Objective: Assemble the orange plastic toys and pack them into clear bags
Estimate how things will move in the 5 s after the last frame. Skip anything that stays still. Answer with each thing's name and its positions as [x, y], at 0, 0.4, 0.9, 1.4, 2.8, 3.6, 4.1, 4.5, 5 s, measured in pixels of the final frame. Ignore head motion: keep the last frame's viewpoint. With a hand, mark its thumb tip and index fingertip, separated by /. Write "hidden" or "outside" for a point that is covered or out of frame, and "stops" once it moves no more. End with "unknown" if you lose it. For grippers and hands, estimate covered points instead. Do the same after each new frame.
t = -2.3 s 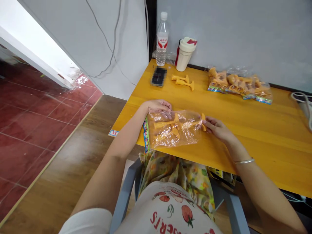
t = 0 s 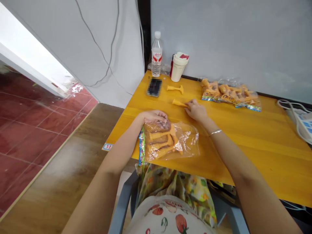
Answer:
orange T-shaped plastic toy: [181, 104] [203, 125] [178, 130] [167, 136] [192, 141] [156, 143] hidden hidden hidden
orange T-shaped plastic toy: [175, 88] [175, 88] [175, 88] [175, 88] [175, 88] [175, 88] [173, 87] [181, 92] [199, 135]
right hand: [186, 108]/[186, 104] [209, 128]/[208, 125] [186, 133]/[183, 129] [174, 141]/[168, 137] [204, 139]/[198, 133] [178, 139]/[172, 134] [171, 94]/[173, 86] [180, 98]/[180, 93] [203, 134]/[203, 127]

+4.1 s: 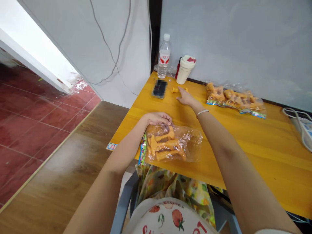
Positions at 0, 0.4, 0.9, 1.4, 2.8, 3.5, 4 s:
clear plastic bag with colorful header: [172, 144] [170, 144] [171, 146] [167, 146] [206, 144] [201, 146] [201, 145]
orange T-shaped plastic toy: [179, 90] [187, 96] [205, 141] [178, 139] hidden hidden hidden
left hand: [171, 126]/[169, 125] [171, 126]/[169, 126] [171, 126]/[169, 125] [171, 127]/[169, 126] [189, 134]/[188, 136] [176, 155]/[174, 157] [184, 163]/[192, 162]
right hand: [176, 97]/[178, 89] [186, 101]/[186, 96] [208, 140]/[208, 132] [180, 139]/[181, 132] [215, 149]/[213, 150] [204, 161]/[200, 161] [200, 150]/[202, 154]

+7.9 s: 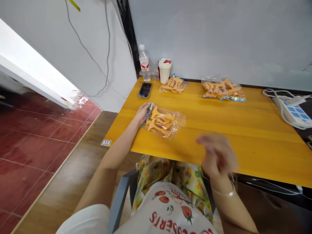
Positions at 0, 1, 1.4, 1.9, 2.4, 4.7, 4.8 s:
clear plastic bag with colorful header: [165, 122] [160, 117] [161, 116] [164, 117] [163, 113] hidden [181, 89]
right hand: [196, 136]/[189, 128] [168, 126]/[165, 115] [171, 126]/[167, 115] [168, 128]/[166, 117] [176, 129]/[174, 119] [193, 106]/[190, 105] [192, 107]/[189, 105]

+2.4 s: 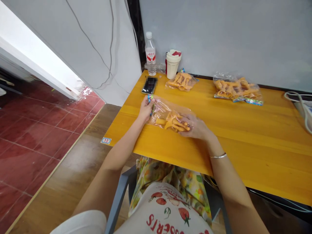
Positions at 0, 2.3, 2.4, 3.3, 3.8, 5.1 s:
clear plastic bag with colorful header: [170, 115] hidden [192, 87] stops
orange T-shaped plastic toy: hidden [184, 116] [184, 116] [185, 109] [188, 110] [188, 110]
orange T-shaped plastic toy: hidden [178, 122] [178, 122] [182, 114] [187, 120] [187, 120]
orange T-shaped plastic toy: hidden [174, 133] [174, 133] [183, 129] [188, 127] [186, 130]
orange T-shaped plastic toy: hidden hidden [165, 98] [164, 119] [181, 138] [181, 138]
orange plastic toy cap: hidden hidden hidden [154, 116] [174, 135] [174, 135]
right hand: [181, 131]/[179, 120] [203, 108]/[198, 106] [202, 109]/[198, 106] [183, 122]/[180, 120] [199, 110]/[195, 109] [201, 112]/[202, 103]

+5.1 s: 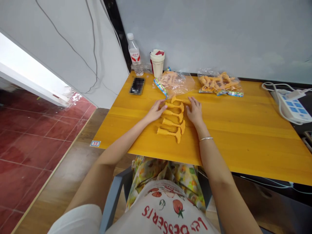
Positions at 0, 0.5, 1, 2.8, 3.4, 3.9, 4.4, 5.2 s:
orange T-shaped plastic toy: [180, 100] [185, 98] [175, 99] [172, 101] [172, 101] [169, 101] [160, 96] [168, 97]
orange T-shaped plastic toy: [174, 114] [174, 114] [174, 114] [174, 114] [174, 114] [174, 114] [171, 106] [177, 108]
orange T-shaped plastic toy: [169, 133] [169, 133] [169, 133] [169, 133] [169, 133] [169, 133] [170, 121] [171, 112]
orange plastic toy cap: [161, 131] [161, 131] [161, 131] [161, 131] [161, 131] [161, 131] [165, 119] [163, 109]
left hand: [167, 107]/[167, 102] [175, 108]/[180, 99] [176, 101]/[174, 94] [146, 107]/[147, 100] [158, 113]/[160, 106] [162, 101]/[162, 100] [150, 95]/[151, 96] [165, 105]/[164, 108]
right hand: [188, 107]/[187, 99] [187, 104]/[186, 99] [180, 107]/[179, 102] [235, 103]/[239, 93] [176, 110]/[173, 106] [171, 112]/[169, 102] [170, 125]/[163, 110] unknown

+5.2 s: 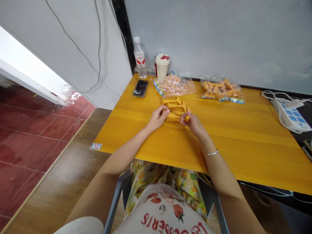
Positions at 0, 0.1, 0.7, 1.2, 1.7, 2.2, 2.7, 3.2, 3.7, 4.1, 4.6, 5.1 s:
orange T-shaped plastic toy: [177, 130] [177, 130] [177, 130] [177, 130] [177, 130] [177, 130] [177, 130] [177, 130] [177, 121] [175, 122] [177, 121] [178, 121]
orange T-shaped plastic toy: [176, 117] [175, 119] [174, 118] [172, 119] [177, 115] [179, 117] [206, 114] [205, 115] [207, 118] stops
orange plastic toy cap: [168, 114] [168, 115] [165, 113] [163, 115] [166, 114] [161, 114] [153, 110] stops
left hand: [170, 110]/[168, 113] [167, 107]/[166, 112] [164, 105]/[162, 111] [163, 105]/[161, 113] [171, 118]/[172, 112] [167, 112]/[167, 112] [156, 113]/[157, 109] [155, 114]/[157, 108] [155, 112]/[157, 104] [177, 126]/[177, 118] [176, 123]/[176, 120] [175, 124]/[176, 121]

